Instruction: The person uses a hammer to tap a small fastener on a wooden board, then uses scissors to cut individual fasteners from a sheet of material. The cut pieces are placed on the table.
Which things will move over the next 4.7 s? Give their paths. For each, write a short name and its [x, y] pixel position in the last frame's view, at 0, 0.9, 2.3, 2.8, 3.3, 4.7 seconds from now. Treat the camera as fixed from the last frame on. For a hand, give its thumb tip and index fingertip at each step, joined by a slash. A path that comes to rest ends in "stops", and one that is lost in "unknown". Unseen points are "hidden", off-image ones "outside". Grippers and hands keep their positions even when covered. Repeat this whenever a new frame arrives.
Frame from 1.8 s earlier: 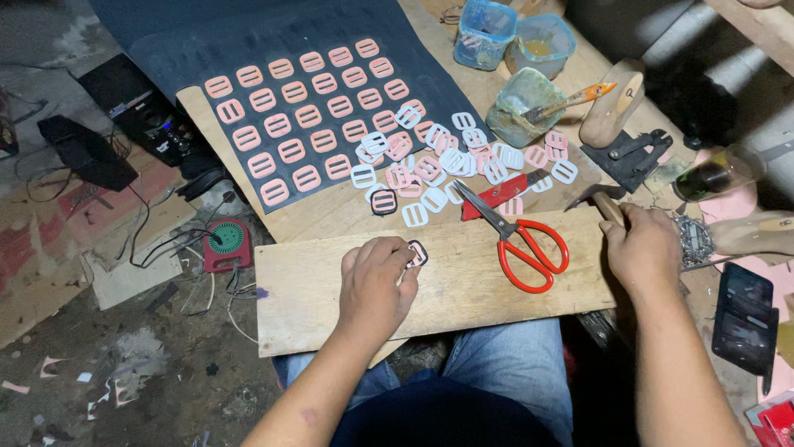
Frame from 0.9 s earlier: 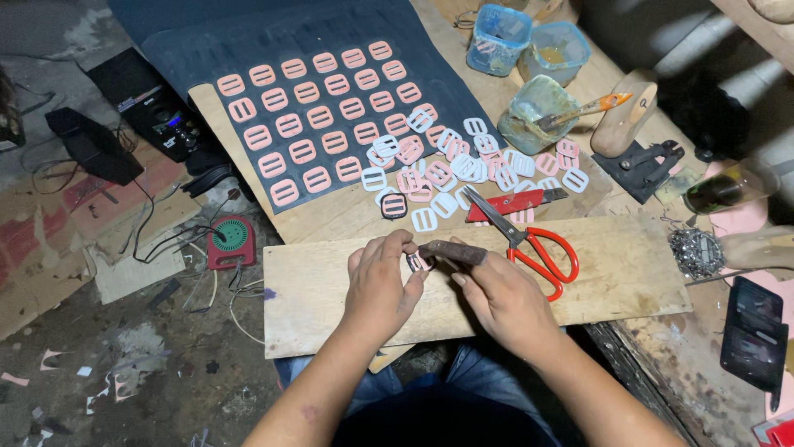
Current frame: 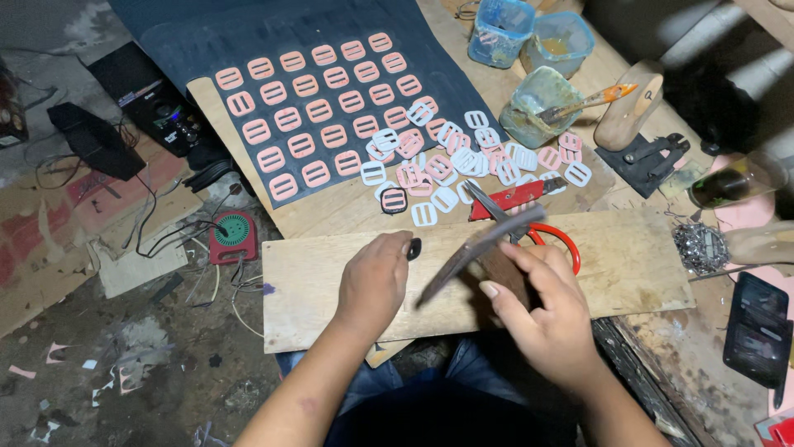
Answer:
wooden-handled hammer: [502, 271] [487, 320] [463, 264] [458, 274] [446, 261] [489, 293]
black-covered pink buckle: [413, 250] [443, 266] [419, 257] [416, 254] [416, 259] [427, 271]
left hand: [406, 249]/[410, 231] [429, 266]/[445, 248] [416, 282]/[417, 271] [413, 282]/[414, 273] [417, 280]/[416, 270] [426, 277]/[431, 259]
right hand: [495, 290]/[505, 249] [482, 330]/[480, 301] [440, 270]/[434, 247] [439, 281]/[433, 253] [425, 264]/[416, 242] [474, 309]/[469, 289]

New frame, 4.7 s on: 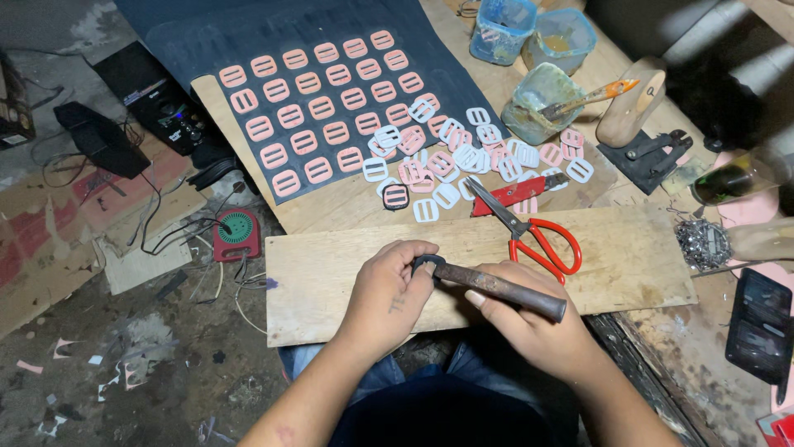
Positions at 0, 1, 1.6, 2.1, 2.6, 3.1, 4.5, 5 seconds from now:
wooden-handled hammer: [489, 286] [479, 296] [500, 257] [478, 255] [480, 252] [485, 253] [552, 260] [552, 260]
black-covered pink buckle: [428, 264] [438, 269] [423, 250] [419, 245] [420, 245] [419, 245] [464, 279] [459, 279]
left hand: [427, 270]/[432, 253] [424, 275]/[443, 257] [414, 270]/[420, 256] [421, 271]/[419, 264] [420, 272]/[420, 261] [420, 273]/[418, 264] [451, 294]/[459, 275] [447, 275]/[443, 256]
right hand: [474, 301]/[469, 283] [468, 306]/[461, 282] [494, 275]/[500, 247] [455, 264]/[440, 235] [445, 266]/[436, 244] [452, 263]/[450, 240] [473, 287]/[475, 267] [477, 297]/[477, 282]

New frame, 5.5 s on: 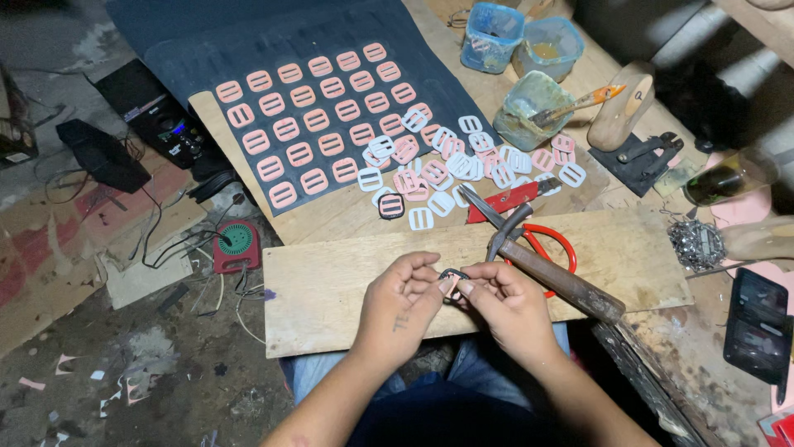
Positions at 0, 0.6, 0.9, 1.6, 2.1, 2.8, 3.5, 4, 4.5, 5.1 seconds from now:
wooden-handled hammer: [546, 269] [546, 269] [546, 269] [546, 269] [546, 269] [546, 269] [620, 241] [618, 250] stops
red-handled scissors: [519, 236] [519, 236] [519, 236] [519, 236] [519, 236] [519, 236] [519, 236] [518, 239] [478, 297] [465, 310]
black-covered pink buckle: [453, 284] [404, 207] [401, 201] [422, 228] [492, 80] hidden hidden hidden hidden hidden
black-covered pink buckle: [391, 206] [391, 206] [391, 206] [407, 224] [409, 227] [399, 229] [404, 239] stops
left hand: [446, 285]/[439, 262] [416, 243]/[409, 244] [415, 245]/[408, 247] [402, 227]/[403, 211] [403, 235]/[402, 227] [403, 236]/[399, 225] [412, 237]/[408, 231] [397, 233]/[398, 224] [398, 234]/[398, 220] [387, 234]/[398, 221]
right hand: [469, 289]/[464, 275] [413, 203]/[413, 195] [390, 213]/[397, 193] [432, 238]/[426, 222] [492, 67]/[496, 64] [566, 202]/[572, 192] [606, 247]/[630, 237] [530, 268]/[544, 248] [482, 328]/[468, 308] [496, 321]/[453, 329]

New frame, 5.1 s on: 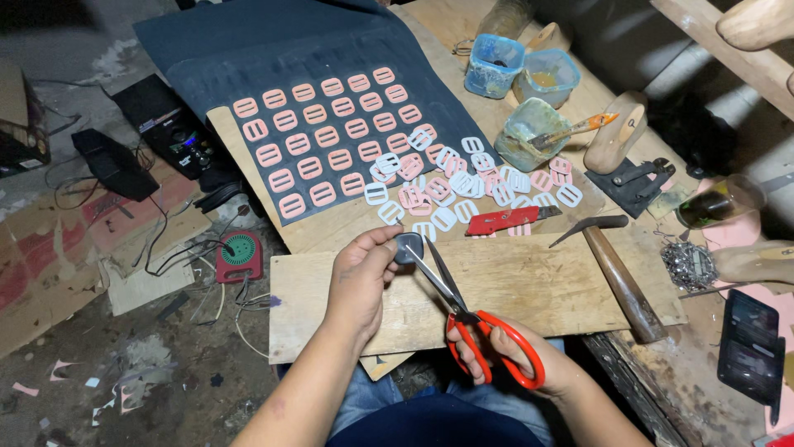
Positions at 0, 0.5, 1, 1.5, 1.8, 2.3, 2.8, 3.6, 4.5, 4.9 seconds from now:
left hand: [393, 244]/[404, 232] [400, 246]/[404, 234] [400, 245]/[403, 238] [399, 245]/[402, 240] [399, 246]/[401, 240] [398, 248]/[401, 241] [392, 245]/[401, 234] [396, 243]/[408, 236] [407, 254]/[408, 236] [394, 238]/[402, 242]
right hand: [497, 329]/[454, 338] [482, 328]/[456, 342] [463, 336]/[451, 342] [461, 338]/[450, 341] [460, 338]/[449, 342] [457, 337]/[448, 342] [461, 340]/[447, 343] [462, 338]/[451, 341] [474, 333]/[451, 341] [469, 337]/[453, 342]

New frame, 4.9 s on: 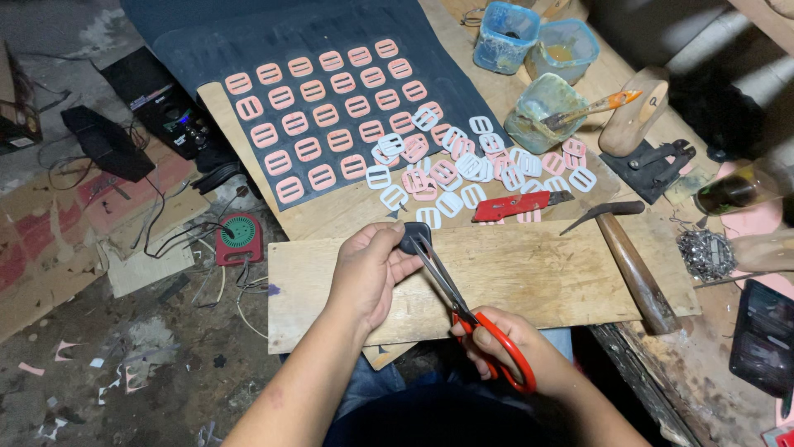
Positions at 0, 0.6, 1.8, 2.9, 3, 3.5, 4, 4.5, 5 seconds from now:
right hand: [475, 331]/[458, 334] [481, 329]/[461, 338] [481, 325]/[462, 337] [469, 333]/[466, 340] [472, 333]/[462, 335] [473, 334]/[458, 336] [491, 321]/[458, 335] [471, 332]/[461, 334] [467, 336]/[467, 344]

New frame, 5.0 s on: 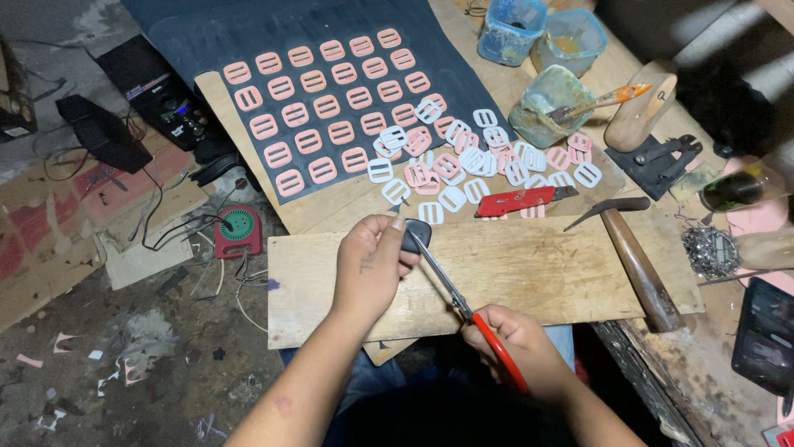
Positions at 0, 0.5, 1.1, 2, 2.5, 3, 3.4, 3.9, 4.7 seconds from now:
red-handled scissors: [470, 317] [474, 312] [474, 309] [482, 301] [518, 227] stops
black-covered pink buckle: [416, 236] [412, 232] [421, 240] [407, 235] [428, 250] [452, 277] [443, 280] [452, 286] [457, 287]
left hand: [400, 221]/[409, 234] [401, 237]/[409, 214] [406, 241]/[418, 224] [397, 231]/[405, 220] [426, 259]/[424, 239] [454, 291]/[457, 271] [444, 288]/[441, 266] [456, 295]/[450, 271] [449, 294]/[459, 286]
right hand: [469, 333]/[470, 340] [467, 340]/[477, 324] [465, 336]/[475, 322] [476, 331]/[498, 304] [514, 253]/[535, 225] [466, 281]/[466, 264] [462, 292]/[456, 279] [474, 294]/[466, 290] [470, 290]/[471, 280]

